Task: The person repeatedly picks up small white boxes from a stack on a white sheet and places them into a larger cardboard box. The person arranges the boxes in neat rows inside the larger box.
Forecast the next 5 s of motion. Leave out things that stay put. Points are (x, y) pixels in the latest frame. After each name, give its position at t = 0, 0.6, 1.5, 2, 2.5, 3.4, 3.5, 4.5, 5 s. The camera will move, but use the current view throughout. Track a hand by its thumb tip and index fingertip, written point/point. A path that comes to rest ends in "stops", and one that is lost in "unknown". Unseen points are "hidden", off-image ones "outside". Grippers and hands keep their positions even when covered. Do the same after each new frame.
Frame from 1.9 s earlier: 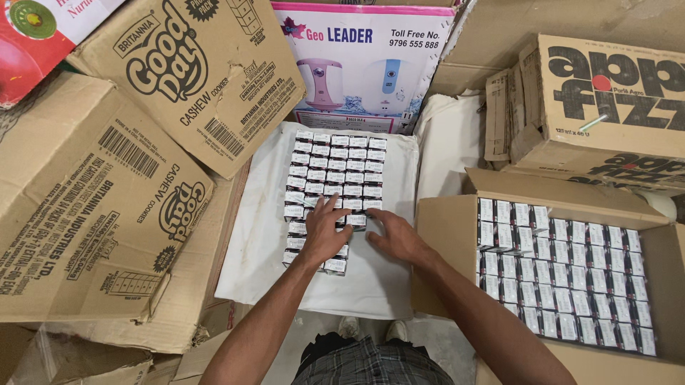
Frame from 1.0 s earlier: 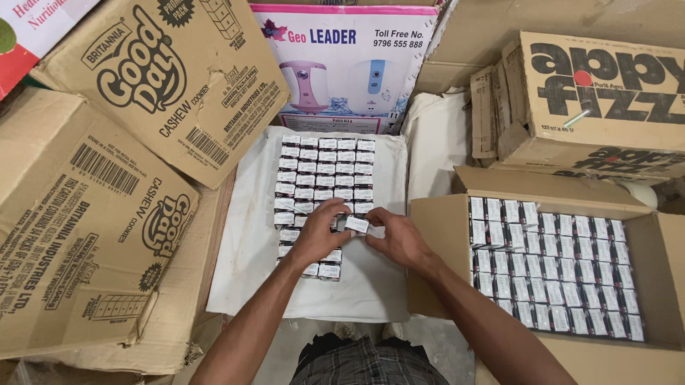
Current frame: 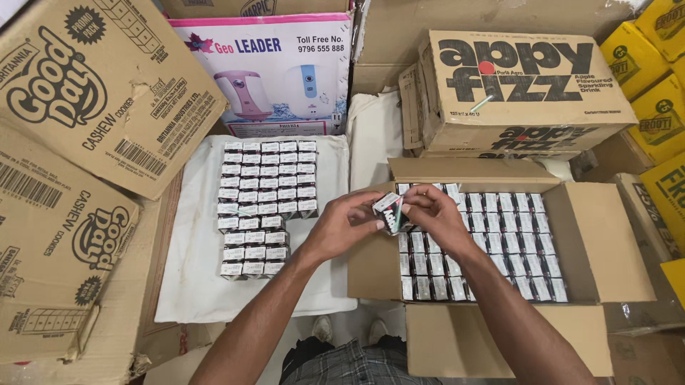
small white-topped black drink carton: (390, 212) (449, 215) (453, 213) (454, 216) stops
left hand: (386, 226)/(387, 192) (463, 240)/(465, 201) (462, 230)/(460, 203) (465, 238)/(462, 205) (444, 227)/(446, 192) (302, 224)/(301, 198) (298, 223)/(297, 199) (301, 209)/(306, 200) (305, 219)/(311, 209)
right hand: (402, 208)/(405, 195) (475, 220)/(474, 207) (473, 214)/(469, 215) (472, 215)/(468, 215) (483, 210)/(487, 195) (332, 217)/(328, 192) (323, 217)/(320, 194) (317, 218)/(313, 204) (318, 231)/(314, 212)

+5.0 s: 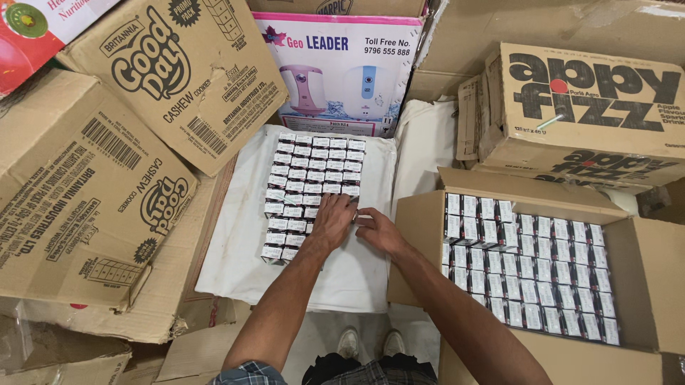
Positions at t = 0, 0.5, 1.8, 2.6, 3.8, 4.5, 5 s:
small white-topped black drink carton: (352, 205) (353, 212) (527, 219) (521, 218) stops
left hand: (347, 218)/(354, 209) (354, 223)/(350, 205) (538, 242)/(542, 208) (532, 230)/(527, 207) (524, 220)/(528, 192) (422, 225)/(430, 195) (346, 223)/(349, 197)
right hand: (358, 232)/(356, 212) (365, 240)/(369, 210) (551, 239)/(557, 217) (538, 227)/(541, 221) (552, 224)/(551, 220) (462, 225)/(464, 194) (374, 215)/(372, 190)

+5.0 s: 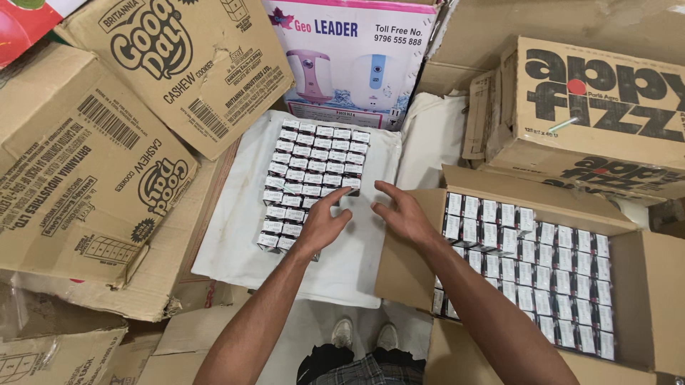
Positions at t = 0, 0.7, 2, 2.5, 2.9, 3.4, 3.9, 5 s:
small white-topped black drink carton: (351, 185) (350, 185) (374, 183) (432, 185) (504, 204) (535, 240) (540, 243) (529, 243)
left hand: (347, 213)/(352, 187) (347, 195)/(342, 174) (362, 190)/(356, 170) (412, 196)/(416, 181) (493, 205)/(481, 213) (540, 247)/(528, 247) (552, 267)/(563, 236) (529, 277)/(547, 237)
right hand: (376, 207)/(377, 181) (352, 195)/(362, 171) (362, 193)/(377, 171) (427, 203)/(445, 175) (510, 220)/(524, 189) (553, 263)/(558, 227) (550, 259)/(551, 227) (545, 266)/(550, 221)

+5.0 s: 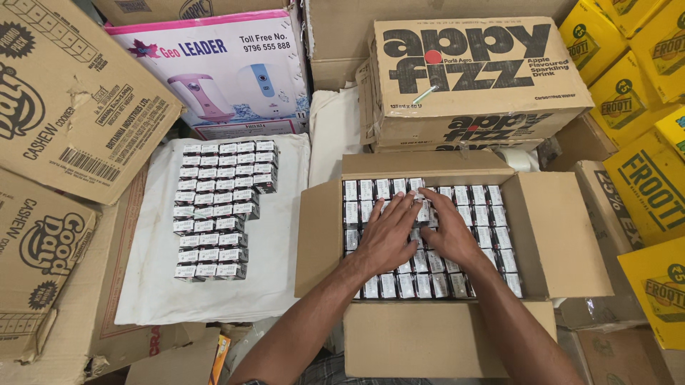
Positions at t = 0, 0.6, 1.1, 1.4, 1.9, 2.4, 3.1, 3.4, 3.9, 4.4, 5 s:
small white-topped black drink carton: (263, 181) (263, 181) (263, 181) (263, 181) (263, 181) (265, 189) (260, 193) (261, 192) (264, 189) (288, 191) (379, 217)
left hand: (414, 243)/(420, 202) (331, 232)/(333, 189) (242, 238)/(239, 200) (228, 225)/(224, 192) (245, 211)/(245, 182) (250, 220)/(250, 191) (251, 224)/(247, 194) (238, 200)/(230, 190) (238, 191)/(249, 198) (272, 209)/(267, 192) (364, 248)/(358, 192)
right hand: (424, 229)/(420, 187) (363, 220)/(375, 174) (271, 220)/(275, 177) (250, 209)/(253, 173) (252, 198)/(261, 168) (263, 202)/(264, 178) (255, 210)/(258, 188) (249, 204)/(260, 180) (237, 209)/(243, 168) (271, 229)/(278, 191) (389, 249)/(399, 219)

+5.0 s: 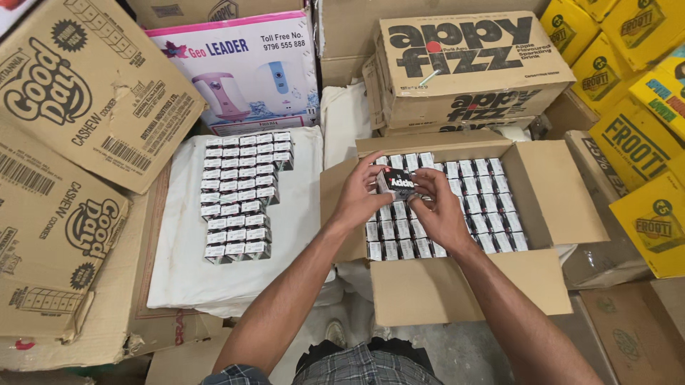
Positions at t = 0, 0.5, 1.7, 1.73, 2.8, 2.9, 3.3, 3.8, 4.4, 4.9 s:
small white-topped black drink carton: (397, 182) (443, 185) (441, 162) stops
left hand: (389, 201)/(381, 152) (451, 197)/(452, 149) (438, 172)/(439, 149) (438, 172)/(439, 149) (395, 173)/(399, 141) (377, 178)/(381, 147) (298, 200)/(295, 168) (263, 202)/(257, 176) (264, 155)/(264, 156) (261, 145)/(264, 154)
right hand: (413, 198)/(419, 173) (454, 191)/(464, 183) (450, 163)/(450, 157) (450, 163)/(450, 157) (443, 152)/(445, 136) (423, 154)/(425, 134) (335, 183)/(334, 152) (288, 186)/(289, 161) (275, 163)/(276, 143) (277, 169)/(274, 153)

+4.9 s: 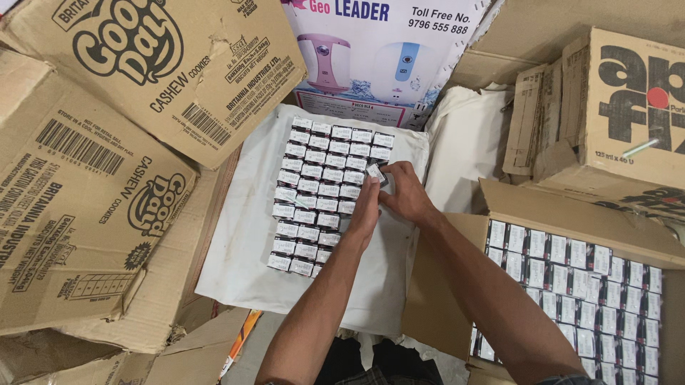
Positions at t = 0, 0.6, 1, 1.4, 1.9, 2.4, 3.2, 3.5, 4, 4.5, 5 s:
small white-topped black drink carton: (377, 174) (382, 186) (389, 185) (435, 195) (545, 245) (628, 298) (600, 285) stops
left hand: (378, 170)/(368, 169) (375, 183)/(372, 182) (401, 191)/(384, 183) (451, 218)/(426, 194) (583, 299)/(554, 241) outside (631, 337)/(643, 316) (633, 339)/(650, 315) (631, 326)/(652, 290) (525, 320)/(540, 272) (404, 282)/(407, 239)
right hand: (379, 192)/(380, 168) (387, 199)/(384, 176) (398, 208)/(401, 186) (437, 230)/(457, 193) (569, 303)/(640, 259) (661, 345)/outside (625, 309)/(626, 298) (620, 302)/(619, 294) (674, 314)/(677, 295) (572, 318)/(577, 266) (454, 278)/(455, 228)

